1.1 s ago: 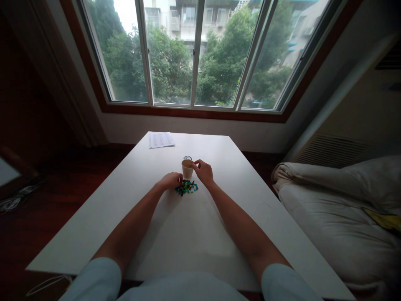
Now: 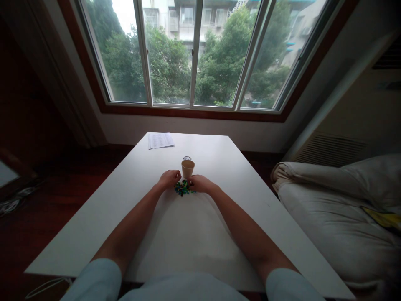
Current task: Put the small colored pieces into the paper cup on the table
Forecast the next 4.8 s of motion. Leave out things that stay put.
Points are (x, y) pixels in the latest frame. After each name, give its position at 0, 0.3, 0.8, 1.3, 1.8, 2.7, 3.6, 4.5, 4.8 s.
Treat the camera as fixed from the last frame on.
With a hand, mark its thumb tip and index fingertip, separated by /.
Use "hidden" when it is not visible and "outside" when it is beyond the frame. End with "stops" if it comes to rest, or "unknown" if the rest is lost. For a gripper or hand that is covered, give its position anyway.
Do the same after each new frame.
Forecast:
small colored piece: hidden hidden hidden hidden hidden (188, 178) (190, 169) (187, 166) hidden
right hand: (192, 189)/(190, 186) (190, 190)/(189, 186) (191, 188)/(190, 187) (192, 187)/(190, 187) (192, 186)/(190, 186) (193, 184)/(191, 184) (192, 168)/(191, 167) (193, 164)/(190, 163) (192, 180)/(195, 180)

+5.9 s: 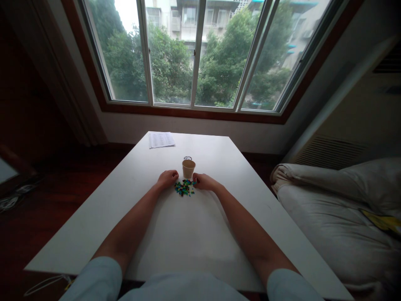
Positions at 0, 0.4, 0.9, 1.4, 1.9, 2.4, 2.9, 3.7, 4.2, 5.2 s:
small colored piece: hidden hidden hidden hidden hidden hidden hidden (189, 178) (190, 176) (191, 160)
right hand: (196, 186)/(195, 182) (196, 185)/(193, 180) (197, 183)/(194, 180) (195, 179)/(193, 179) (192, 180)/(190, 179) (192, 182)/(189, 180) (192, 182)/(190, 180) (192, 182)/(190, 181) (193, 180)/(189, 179) (194, 162)/(191, 162)

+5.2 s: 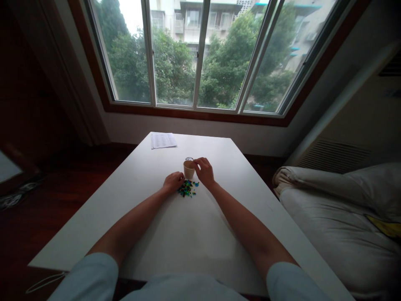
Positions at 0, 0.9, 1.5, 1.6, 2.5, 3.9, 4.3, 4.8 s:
left hand: (184, 178)/(183, 180) (185, 185)/(186, 184) (185, 186)/(186, 185) (186, 185)/(187, 185) (190, 186)/(189, 187) (188, 185)/(190, 185) (192, 192)/(192, 186) (191, 192)/(192, 189)
right hand: (196, 164)/(193, 163) (200, 166)/(198, 163) (199, 172)/(198, 174) stops

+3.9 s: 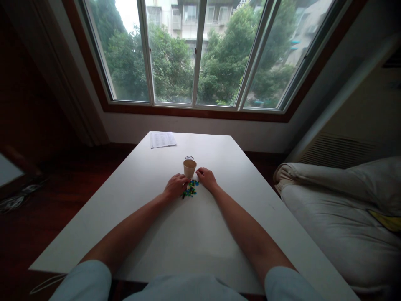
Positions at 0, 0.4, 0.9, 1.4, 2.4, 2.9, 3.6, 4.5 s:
left hand: (188, 183)/(190, 184) (192, 191)/(192, 185) stops
right hand: (198, 172)/(197, 174) (198, 172)/(197, 174) (197, 173)/(196, 174) (197, 173)/(196, 175) (192, 180)/(194, 180) stops

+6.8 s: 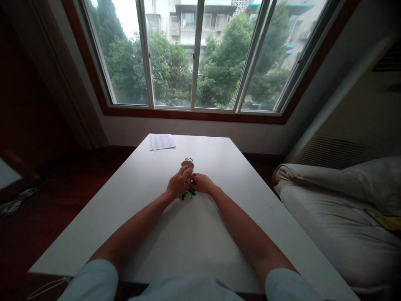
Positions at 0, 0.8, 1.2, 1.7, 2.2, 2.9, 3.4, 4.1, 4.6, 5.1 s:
small colored piece: hidden hidden (188, 179) (188, 175) (186, 174) (190, 166) hidden hidden hidden hidden
small colored piece: hidden hidden hidden hidden hidden (180, 181) (182, 176) (183, 173) (183, 170) (186, 167)
left hand: (189, 180)/(192, 168) (179, 178)/(181, 175) (182, 184)/(185, 183) (180, 185)/(183, 183) (177, 184)/(177, 183) (178, 185)/(180, 185) (180, 179)/(182, 180) (179, 175)/(182, 176) (182, 172)/(183, 171) (185, 173)/(186, 167)
right hand: (190, 185)/(190, 182) (192, 185)/(190, 185) (192, 184)/(191, 184) (193, 178)/(190, 181) (191, 178)/(187, 181) (193, 171)/(189, 166) (193, 173)/(189, 168) (196, 173)/(194, 166) (199, 171)/(197, 168) (200, 171)/(197, 172)

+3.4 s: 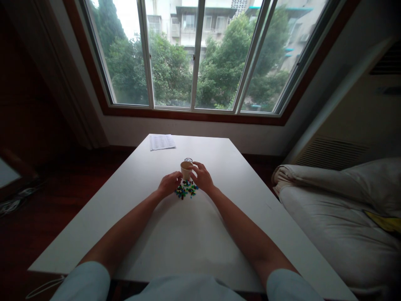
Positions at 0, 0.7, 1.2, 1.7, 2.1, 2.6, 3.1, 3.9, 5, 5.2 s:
small colored piece: (182, 176) (182, 173) (182, 170) (186, 167) hidden hidden hidden hidden hidden hidden
left hand: (180, 179)/(182, 180) (179, 175)/(182, 176) (181, 172)/(183, 171) (184, 173)/(186, 167) (187, 180)/(189, 167) (182, 177)/(185, 175) (178, 186)/(180, 183) (181, 191)/(185, 187) stops
right hand: (192, 173)/(189, 168) (196, 173)/(193, 166) (199, 171)/(197, 168) (200, 171)/(197, 172) (199, 171)/(196, 173) (197, 172)/(198, 176) (194, 188)/(197, 183) (194, 189)/(193, 186) stops

